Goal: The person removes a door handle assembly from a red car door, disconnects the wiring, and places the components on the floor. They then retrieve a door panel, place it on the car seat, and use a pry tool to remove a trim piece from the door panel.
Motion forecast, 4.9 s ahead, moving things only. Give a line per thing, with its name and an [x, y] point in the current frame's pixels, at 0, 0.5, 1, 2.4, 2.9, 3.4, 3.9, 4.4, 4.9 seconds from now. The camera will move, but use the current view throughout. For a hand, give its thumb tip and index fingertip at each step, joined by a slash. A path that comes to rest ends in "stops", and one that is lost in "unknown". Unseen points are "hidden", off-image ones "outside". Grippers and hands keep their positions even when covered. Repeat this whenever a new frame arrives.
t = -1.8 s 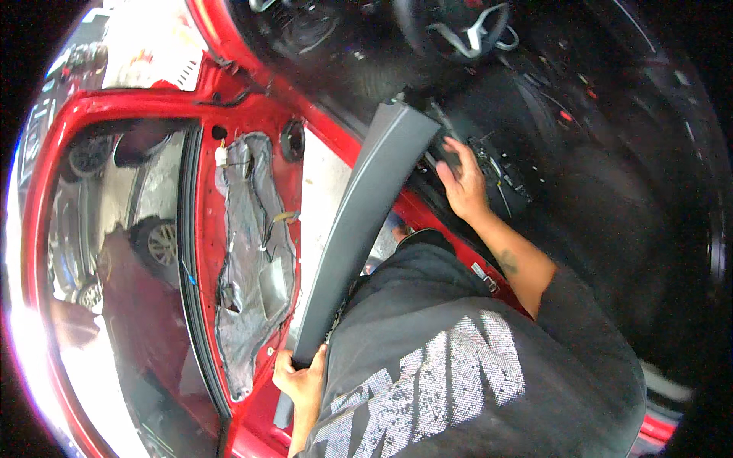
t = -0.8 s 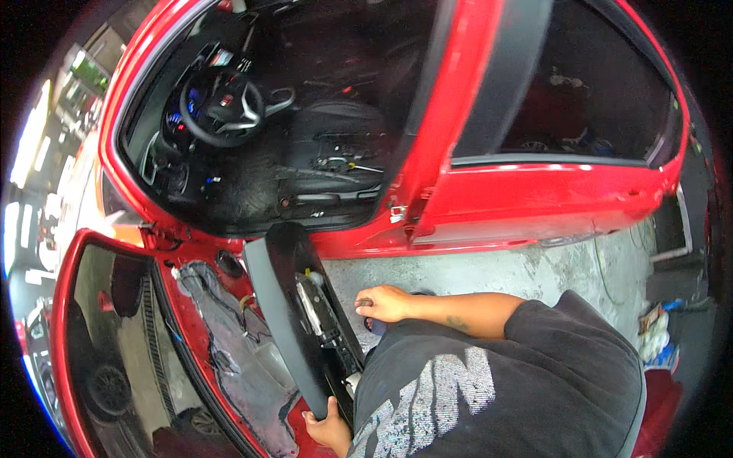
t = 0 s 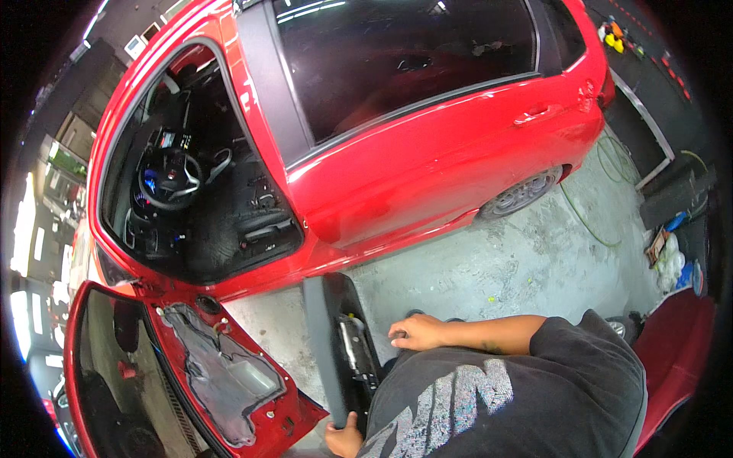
black door panel: [341, 355] [413, 368] [482, 351] [619, 213] [631, 217] [628, 211] [600, 187] [601, 130] [574, 109]
red rear car door: [424, 143] [424, 143] [424, 143] [476, 117] [486, 134] [466, 269] [418, 347] [463, 331] [434, 221]
left hand: [355, 414]/[341, 424] [409, 406]/[390, 411] [469, 376]/[451, 372] [561, 119]/[552, 106] [569, 150]/[562, 139] [585, 331]/[568, 338] [530, 450]/outside [524, 402]/[506, 415] [536, 328]/[518, 336]
right hand: [395, 346]/[393, 337] [431, 372]/[408, 354] [520, 358]/[519, 337] [651, 226]/[653, 215] [659, 225]/[659, 214] [655, 212]/[658, 207] [643, 190]/[648, 187] [629, 123]/[637, 130] [573, 99]/[584, 109]

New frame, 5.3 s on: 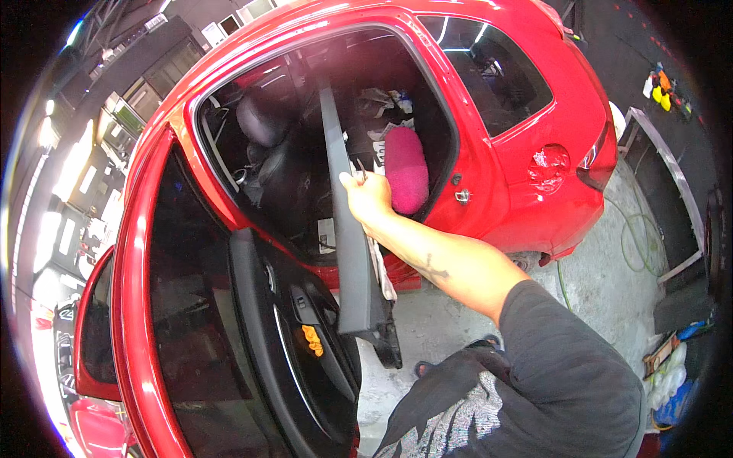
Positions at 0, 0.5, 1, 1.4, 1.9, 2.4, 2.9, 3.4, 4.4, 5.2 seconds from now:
black door panel: [357, 229] [326, 223] [335, 178] [321, 181] hidden hidden hidden [303, 181] [349, 89] [388, 91]
pink bolster pillow: [405, 169] [405, 169] [405, 169] [409, 159] [412, 185] [401, 172] [378, 87] stops
small metal pry tool: [360, 172] hidden hidden hidden hidden hidden hidden [302, 152] hidden [360, 169]
left hand: [352, 405]/[339, 400] [374, 411]/[361, 407] [358, 276]/[318, 270] [320, 273]/[294, 279] unknown
right hand: [342, 179]/[352, 192] [317, 139]/[322, 152] [314, 125]/[319, 137] [397, 174]/[407, 179] [412, 213]/[433, 210] [396, 165]/[403, 162] [386, 81]/[399, 78] [278, 159]/[288, 167] [349, 59]/[354, 50] [350, 180]/[344, 155]

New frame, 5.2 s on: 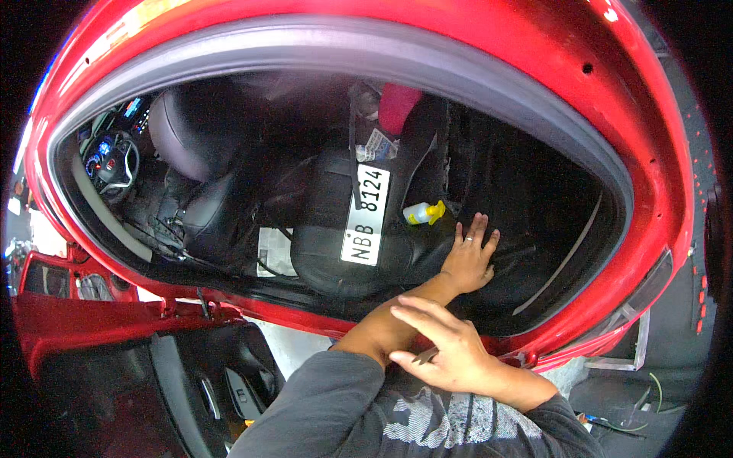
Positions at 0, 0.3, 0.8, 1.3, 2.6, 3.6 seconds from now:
red rear car door: [160, 384] [160, 384] [160, 384] [160, 384] [292, 369] [338, 295]
small metal pry tool: [425, 356] [406, 390] [383, 423] [399, 441] [525, 438] [442, 449]
left hand: [490, 268]/[495, 229] [430, 307]/[429, 285] [318, 456]/[315, 451] unknown
right hand: [398, 357]/[398, 308] [436, 360]/[433, 339] [400, 425]/[384, 418] [411, 445]/[408, 443] [530, 439]/[524, 437] [446, 457]/[443, 449]

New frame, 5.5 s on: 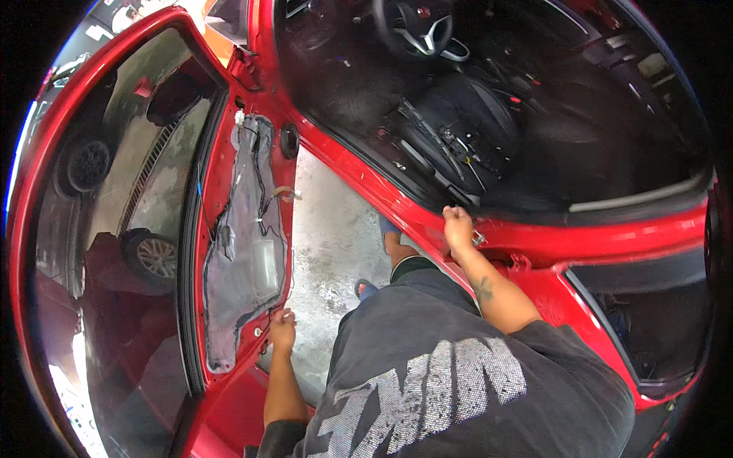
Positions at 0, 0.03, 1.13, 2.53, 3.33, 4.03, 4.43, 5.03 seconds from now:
chrome door handle assembly: [458, 147] [458, 147] [454, 142] [353, 129] [293, 165] [322, 180] [344, 193] [438, 307]
long black trim piece: [429, 135] [429, 135] [429, 135] [428, 134] [427, 149] [402, 155] [389, 201] [436, 362]
left hand: [292, 316]/[292, 312] [293, 313]/[293, 310] [295, 280]/[293, 279] [351, 162]/[348, 166] [309, 192]/[302, 194] [326, 195]/[323, 197] [346, 185]/[341, 191] [428, 306]/[427, 298]
right hand: [446, 209]/[445, 216] [447, 199]/[446, 206] [454, 158]/[469, 151] [442, 152]/[448, 137] [431, 165]/[434, 164] [413, 158]/[414, 161] [405, 238]/[413, 230] [428, 399]/[429, 400]

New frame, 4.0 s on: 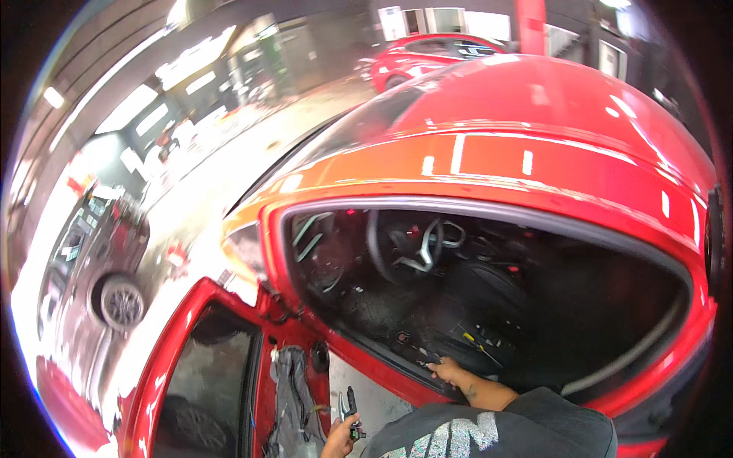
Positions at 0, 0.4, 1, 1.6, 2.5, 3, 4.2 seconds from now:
chrome door handle assembly: [349, 410] [368, 421] outside hidden hidden hidden hidden
long black trim piece: [421, 357] [417, 404] outside hidden hidden hidden hidden
left hand: [355, 416]/[353, 416] [369, 411]/[366, 415] outside unknown
right hand: [428, 365]/[431, 364] [431, 433]/[438, 423] outside unknown

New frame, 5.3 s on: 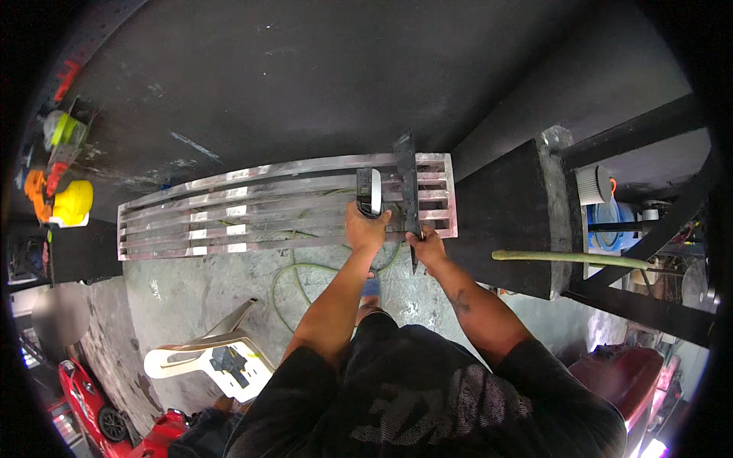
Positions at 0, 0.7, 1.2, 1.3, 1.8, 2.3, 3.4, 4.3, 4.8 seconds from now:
small metal pry tool: hidden hidden hidden hidden hidden hidden [376, 421] outside outside
left hand: [386, 213]/[364, 207] [387, 210]/[360, 204] [385, 219]/[344, 210] [380, 223]/[337, 217] [350, 387]/[343, 391] [437, 424]/[434, 424] [473, 451]/[471, 446] outside outside
right hand: [406, 235]/[414, 232] [410, 245]/[415, 234] [415, 243]/[419, 228] [421, 246]/[427, 228] [441, 284]/[443, 277] [437, 271]/[440, 268] [382, 419]/[381, 414] outside outside

